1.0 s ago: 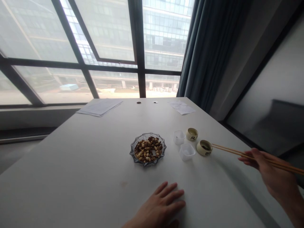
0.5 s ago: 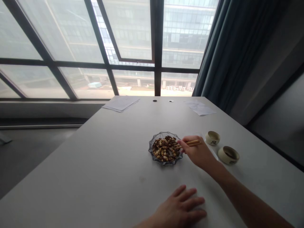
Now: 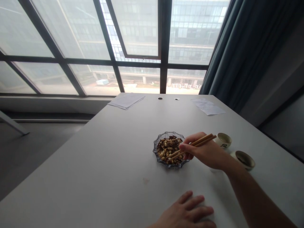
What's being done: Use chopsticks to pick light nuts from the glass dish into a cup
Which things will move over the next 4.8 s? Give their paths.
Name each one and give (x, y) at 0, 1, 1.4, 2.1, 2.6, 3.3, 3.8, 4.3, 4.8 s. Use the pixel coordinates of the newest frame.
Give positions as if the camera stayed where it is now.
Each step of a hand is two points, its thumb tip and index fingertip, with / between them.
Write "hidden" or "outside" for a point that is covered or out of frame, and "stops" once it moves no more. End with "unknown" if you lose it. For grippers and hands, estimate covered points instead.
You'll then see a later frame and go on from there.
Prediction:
pair of wooden chopsticks: (191, 146) (194, 145) (195, 146) (202, 139) (200, 143) (196, 146) (252, 163) outside outside
left hand: outside/(211, 227) (206, 226)/(215, 220) (206, 226)/(214, 220) (205, 225)/(215, 220) outside/(212, 217) (205, 226)/(214, 219) (203, 227)/(211, 222) outside/(217, 225) outside
right hand: (180, 143)/(184, 151) (184, 143)/(189, 154) (183, 142)/(189, 154) (187, 137)/(190, 148) (187, 139)/(191, 150) (182, 141)/(189, 155) unknown

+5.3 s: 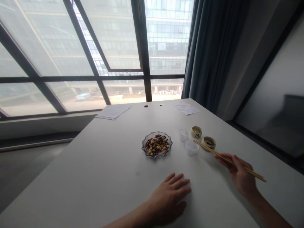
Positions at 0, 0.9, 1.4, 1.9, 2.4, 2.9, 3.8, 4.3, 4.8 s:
pair of wooden chopsticks: (227, 160) (223, 164) (198, 155) (176, 127) (176, 137) (177, 135) (203, 127) (178, 137) (177, 138)
right hand: (230, 155)/(221, 155) (228, 161)/(220, 161) (205, 148)/(196, 153) (179, 117)/(173, 125) (172, 134)/(171, 139) (174, 130)/(173, 135) (197, 117)/(198, 124) (174, 128)/(175, 136) (173, 129)/(174, 137)

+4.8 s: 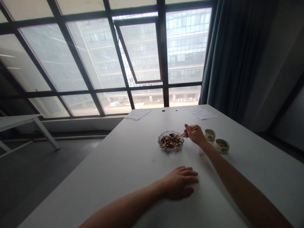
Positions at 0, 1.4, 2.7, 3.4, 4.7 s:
pair of wooden chopsticks: (187, 132) (192, 126) (192, 127) (227, 119) (185, 136)
right hand: (183, 124)/(184, 132) (188, 120)/(190, 127) (189, 118)/(190, 126) (223, 111)/(223, 116) (179, 135)/(186, 141)

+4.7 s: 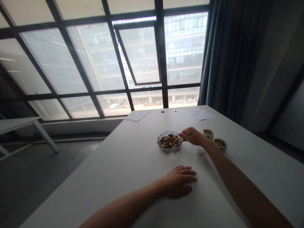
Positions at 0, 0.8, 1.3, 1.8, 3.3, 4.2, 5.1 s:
pair of wooden chopsticks: (183, 136) (185, 134) (189, 130) hidden (179, 139) (183, 136) (181, 137)
right hand: (177, 136)/(185, 141) (179, 134)/(184, 137) (184, 127)/(188, 134) unknown

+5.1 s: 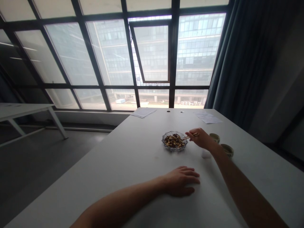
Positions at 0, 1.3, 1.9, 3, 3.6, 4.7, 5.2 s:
pair of wooden chopsticks: (189, 137) (213, 127) (193, 134) (197, 132) (217, 129) (225, 130) (236, 133)
clear plastic cup: (206, 153) (206, 153) (206, 153) (206, 153) (206, 153) (206, 153) (213, 147)
left hand: (194, 193)/(202, 185) (195, 193)/(203, 185) (194, 193)/(202, 185) (193, 193)/(201, 185) (195, 193)/(204, 185) (207, 173)/(202, 150) (210, 153)/(209, 147)
right hand: (185, 133)/(190, 140) (206, 123)/(209, 129) (188, 131)/(191, 137) (192, 128)/(194, 134) (209, 126)/(211, 131) (216, 123)/(219, 129) (225, 122)/(229, 130)

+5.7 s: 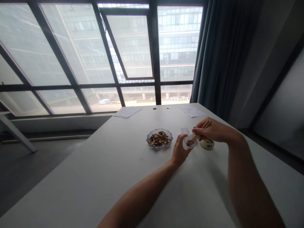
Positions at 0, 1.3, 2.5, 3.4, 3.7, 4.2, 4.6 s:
pair of wooden chopsticks: (201, 131) (195, 131) (194, 121) (181, 124) (172, 131) (169, 134) (188, 124)
clear plastic cup: (190, 142) (187, 141) (187, 142) (185, 148) stops
left hand: (192, 147)/(188, 136) (191, 147)/(185, 134) (191, 149)/(184, 135) (186, 149)/(186, 148) (184, 164)/(185, 164) (159, 172)/(163, 172) (159, 172)/(163, 172)
right hand: (190, 133)/(196, 138) (182, 131)/(192, 138) (188, 115)/(190, 121) (176, 120)/(178, 125) (168, 130)/(170, 134) (165, 133)/(168, 138) (182, 119)/(184, 125)

